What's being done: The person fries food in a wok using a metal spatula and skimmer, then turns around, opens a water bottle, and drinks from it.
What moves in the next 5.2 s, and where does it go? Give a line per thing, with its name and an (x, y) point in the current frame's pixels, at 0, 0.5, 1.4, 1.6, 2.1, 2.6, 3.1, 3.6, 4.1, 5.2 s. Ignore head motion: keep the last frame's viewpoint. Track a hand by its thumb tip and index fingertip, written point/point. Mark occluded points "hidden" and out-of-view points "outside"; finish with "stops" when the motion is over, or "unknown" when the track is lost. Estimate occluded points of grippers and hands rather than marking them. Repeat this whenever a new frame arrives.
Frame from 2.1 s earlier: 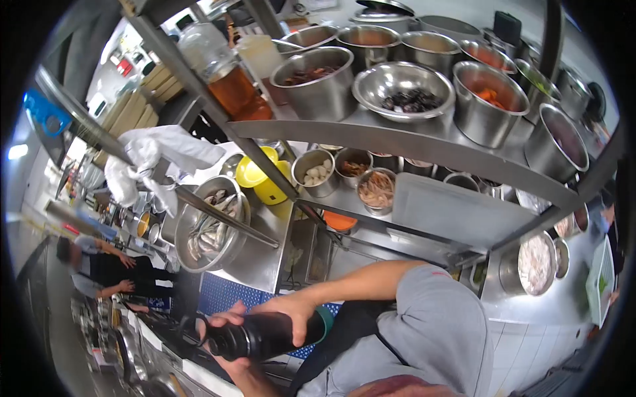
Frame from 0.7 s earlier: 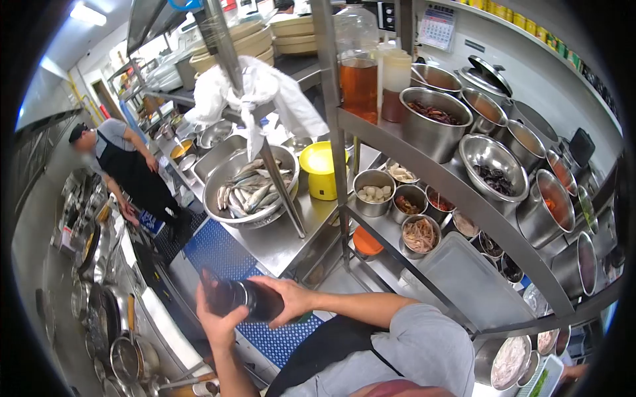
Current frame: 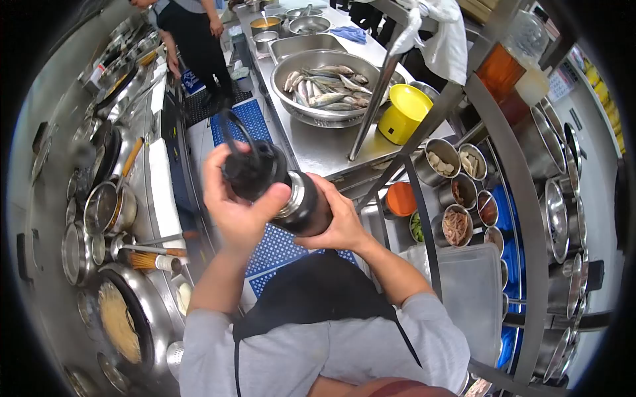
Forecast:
black water bottle with green base: (302, 205) (372, 228) (485, 277) hidden hidden hidden hidden hidden hidden hidden
black bottle cap with loop handle: (253, 171) (249, 197) (245, 284) hidden hidden hidden hidden hidden hidden hidden
left hand: (285, 189)/(244, 149) (233, 190)/(245, 178) (250, 278)/(244, 281) (255, 272)/(248, 274) stops
right hand: (300, 237)/(312, 172) (370, 240)/(409, 157) (563, 272)/(539, 132) unknown

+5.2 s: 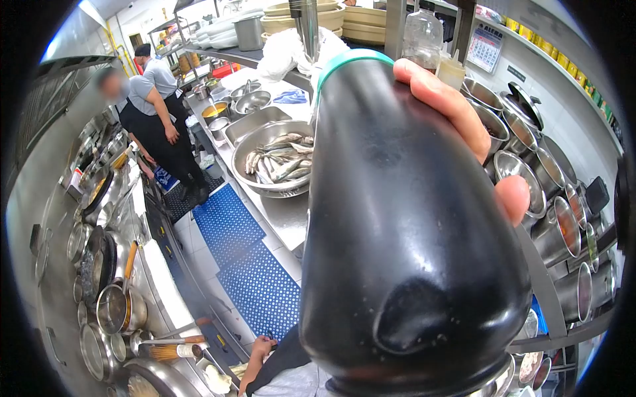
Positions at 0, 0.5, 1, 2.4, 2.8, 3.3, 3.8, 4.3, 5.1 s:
black water bottle with green base: hidden (423, 218) (422, 213) (408, 194) (352, 236) (357, 242) (342, 256) (314, 267) (300, 262)
black bottle cap with loop handle: hidden hidden hidden (239, 236) (334, 201) (328, 216) (310, 227) (287, 243) (270, 242)
left hand: (277, 341)/(269, 342) (278, 342)/(271, 343) (280, 340)/(271, 341) (209, 237)/(235, 215) (353, 243)/(308, 164) (353, 258)/(326, 185) (336, 266)/(298, 183) (273, 273)/(254, 182) (278, 271)/(223, 196)

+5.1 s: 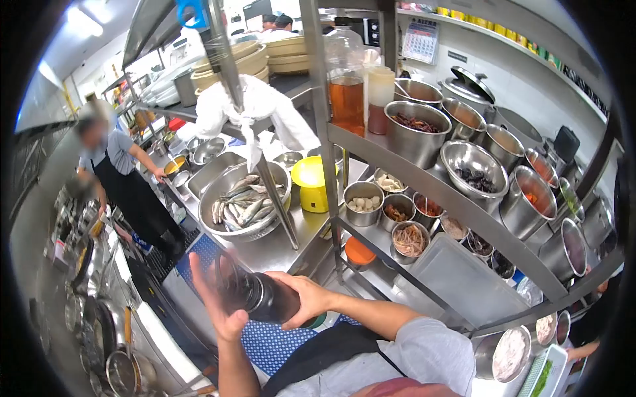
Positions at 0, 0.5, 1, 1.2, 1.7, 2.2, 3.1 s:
black water bottle with green base: (274, 300) (272, 298) (269, 301) (264, 306) (243, 302) (229, 306) (230, 244)
black bottle cap with loop handle: (237, 289) (234, 287) (229, 292) (226, 299) (211, 299) (203, 303) hidden
left hand: (247, 314)/(188, 255) (249, 311)/(194, 255) (245, 309)/(184, 266) (236, 318)/(193, 260) (235, 310)/(198, 273) (226, 302)/(205, 295) (232, 247)/(226, 245)
right hand: (287, 325)/(265, 272) (287, 323)/(258, 271) (281, 328)/(254, 276) (286, 330)/(250, 284) (265, 331)/(232, 285) (249, 326)/(216, 293) (256, 284)/(246, 267)

